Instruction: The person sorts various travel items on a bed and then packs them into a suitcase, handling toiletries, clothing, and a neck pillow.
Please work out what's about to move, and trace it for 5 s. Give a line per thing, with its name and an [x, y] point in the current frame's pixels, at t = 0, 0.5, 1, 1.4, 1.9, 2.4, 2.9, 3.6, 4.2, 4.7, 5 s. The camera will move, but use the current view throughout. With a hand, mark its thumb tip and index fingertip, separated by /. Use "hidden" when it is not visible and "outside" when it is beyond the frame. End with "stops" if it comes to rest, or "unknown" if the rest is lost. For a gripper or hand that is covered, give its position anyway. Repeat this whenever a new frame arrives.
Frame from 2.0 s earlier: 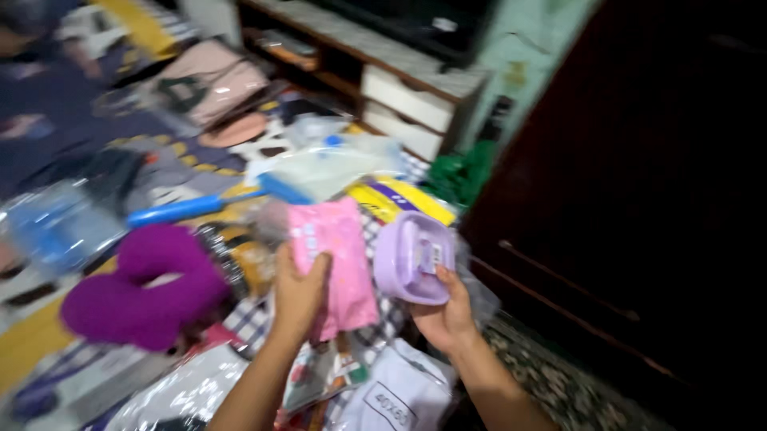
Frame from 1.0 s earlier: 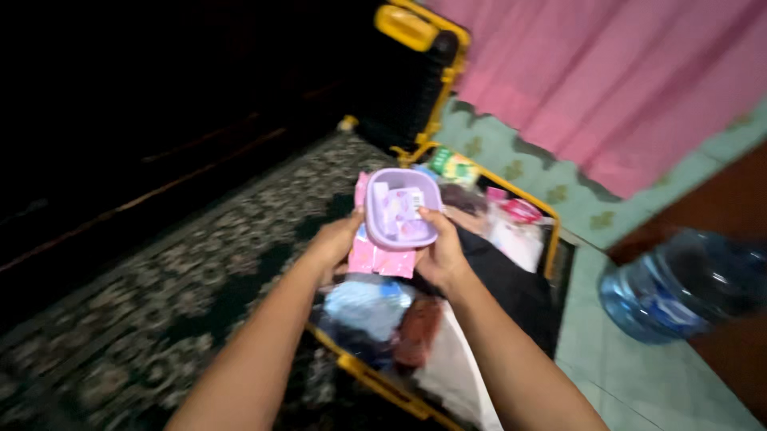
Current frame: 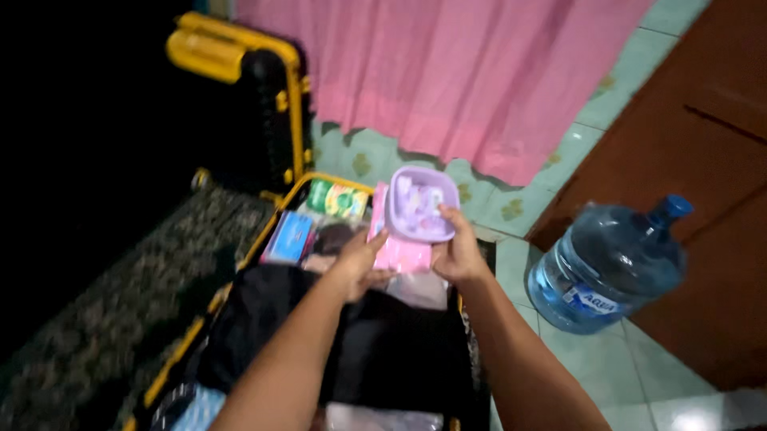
lilac plastic container: [422, 205] [392, 226] [412, 204] [395, 182] [387, 194] stops
pink wipes pack: [398, 243] [339, 209] [344, 203] [356, 182] [353, 189] [338, 180] [330, 181] [330, 180] [361, 191] [407, 189] [390, 190]
left hand: [385, 233]/[382, 231] [365, 266]/[363, 266] [350, 261]/[350, 263] [366, 261]/[366, 257] [370, 265]/[363, 263] [372, 262]/[366, 260] [374, 268]/[368, 264] [374, 266]/[369, 263] [381, 268]/[374, 261] [380, 294]/[375, 263] [379, 294]/[373, 263]
right hand: [442, 206]/[420, 204] [419, 244]/[425, 259] [431, 233]/[449, 229] [416, 216]/[424, 194] [410, 218]/[407, 206] [410, 208]/[415, 193] [422, 201]/[424, 197] [408, 213]/[411, 220] [409, 253]/[407, 251] [449, 216]/[455, 218] [433, 233]/[441, 226]

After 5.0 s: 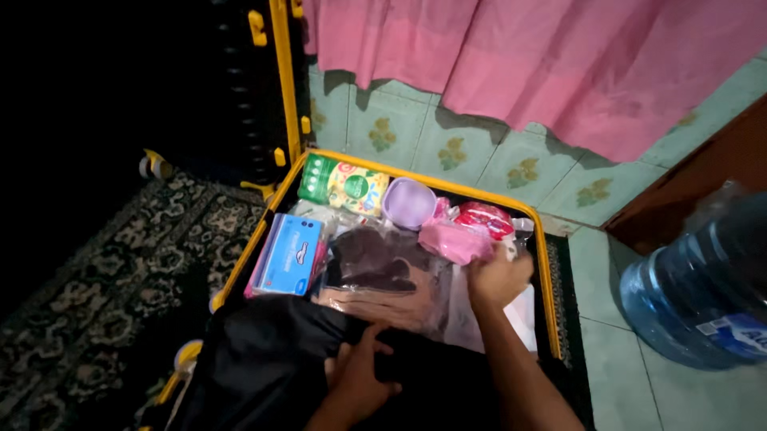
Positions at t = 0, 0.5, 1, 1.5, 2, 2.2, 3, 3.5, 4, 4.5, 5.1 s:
pink wipes pack: [455, 241] [458, 243] [355, 391] stops
left hand: [397, 393]/[386, 327] [398, 393]/[390, 327] [407, 376]/[395, 324] [410, 324]/[394, 274] [396, 373]/[384, 317] [354, 387]/[340, 329] unknown
right hand: [480, 263]/[495, 253] [459, 270]/[471, 244] [465, 336]/[466, 305] [455, 340]/[462, 297] [415, 348]/[417, 315] [368, 325]/[385, 289] outside unknown

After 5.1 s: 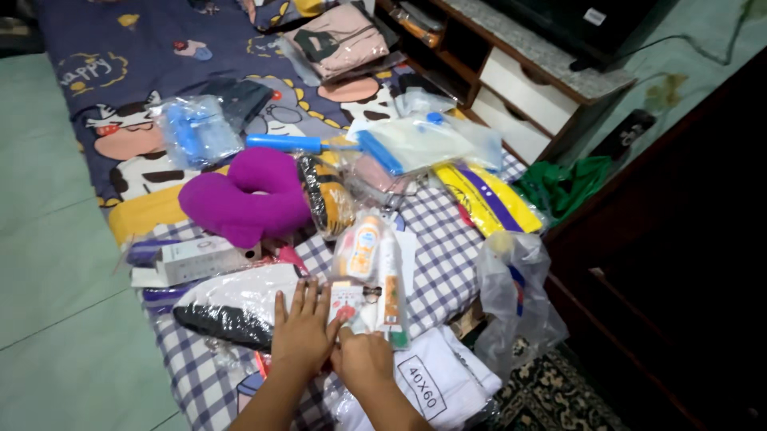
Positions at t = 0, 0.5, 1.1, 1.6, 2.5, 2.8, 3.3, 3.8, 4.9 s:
strip of red sachets: [262, 364] [262, 364] [321, 386] outside hidden hidden hidden hidden hidden
left hand: [339, 316]/[323, 283] [323, 325]/[319, 292] [304, 313]/[297, 291] [564, 411]/[568, 358] unknown
right hand: [329, 353]/[345, 344] [315, 370]/[333, 306] [309, 317]/[324, 309] outside/[508, 386] unknown

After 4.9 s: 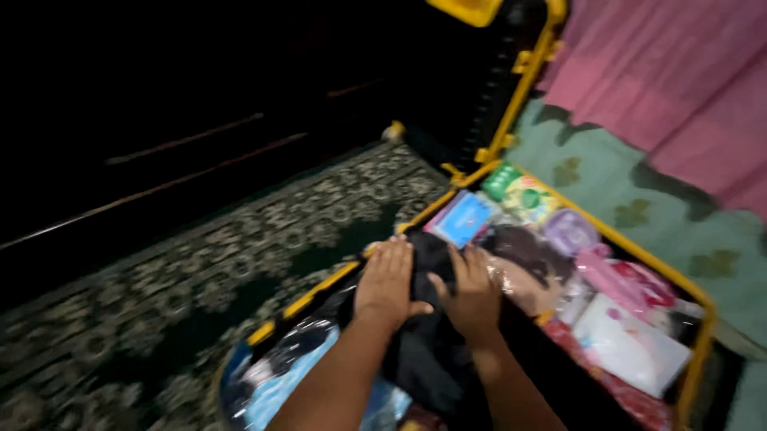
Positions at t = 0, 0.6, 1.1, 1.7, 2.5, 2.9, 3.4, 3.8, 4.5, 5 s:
left hand: [430, 312]/[410, 243] [90, 375]/outside outside unknown
right hand: [432, 277]/[454, 246] [78, 336]/[79, 279] outside outside outside outside outside outside outside outside

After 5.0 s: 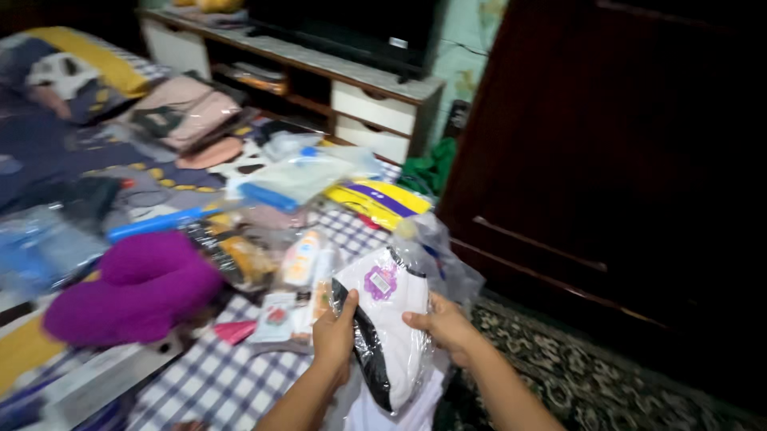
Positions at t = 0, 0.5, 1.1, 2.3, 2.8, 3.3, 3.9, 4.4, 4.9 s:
packaged white and black socks: [383, 326] [513, 354] [656, 382] [739, 95] hidden hidden hidden hidden outside
left hand: [353, 293]/[357, 297] [467, 305]/[470, 316] [621, 366]/[591, 364] outside unknown
right hand: [403, 317]/[406, 299] [559, 343]/[543, 342] [693, 386]/[652, 372] [751, 170]/[716, 142] outside unknown

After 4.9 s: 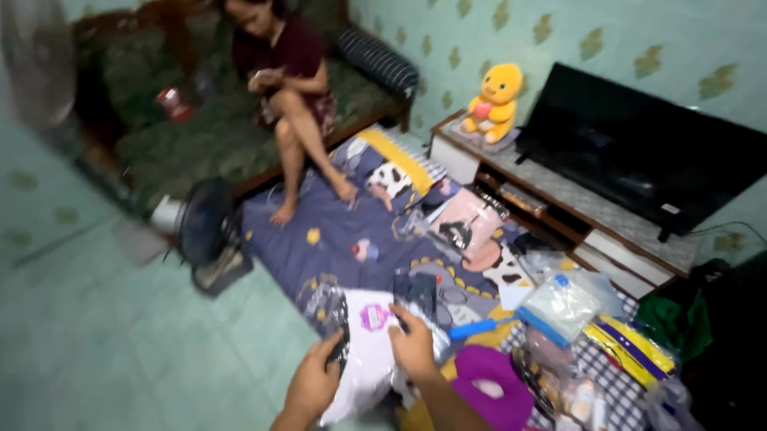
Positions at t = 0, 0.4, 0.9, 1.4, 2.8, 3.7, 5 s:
packaged white and black socks: [364, 347] [398, 262] [419, 235] [425, 219] [439, 269] [433, 267] hidden
left hand: [334, 365]/[341, 333] [368, 257]/[382, 240] [395, 232]/[408, 221] [404, 212]/[423, 202] [431, 254]/[435, 248] [443, 252]/[450, 255] [453, 243]/[455, 241]
right hand: [394, 330]/[393, 307] [429, 260]/[433, 241] [443, 240]/[450, 224] [438, 233]/[461, 238] [468, 287]/[465, 287] [449, 273]/[450, 273] [466, 260]/[464, 259]

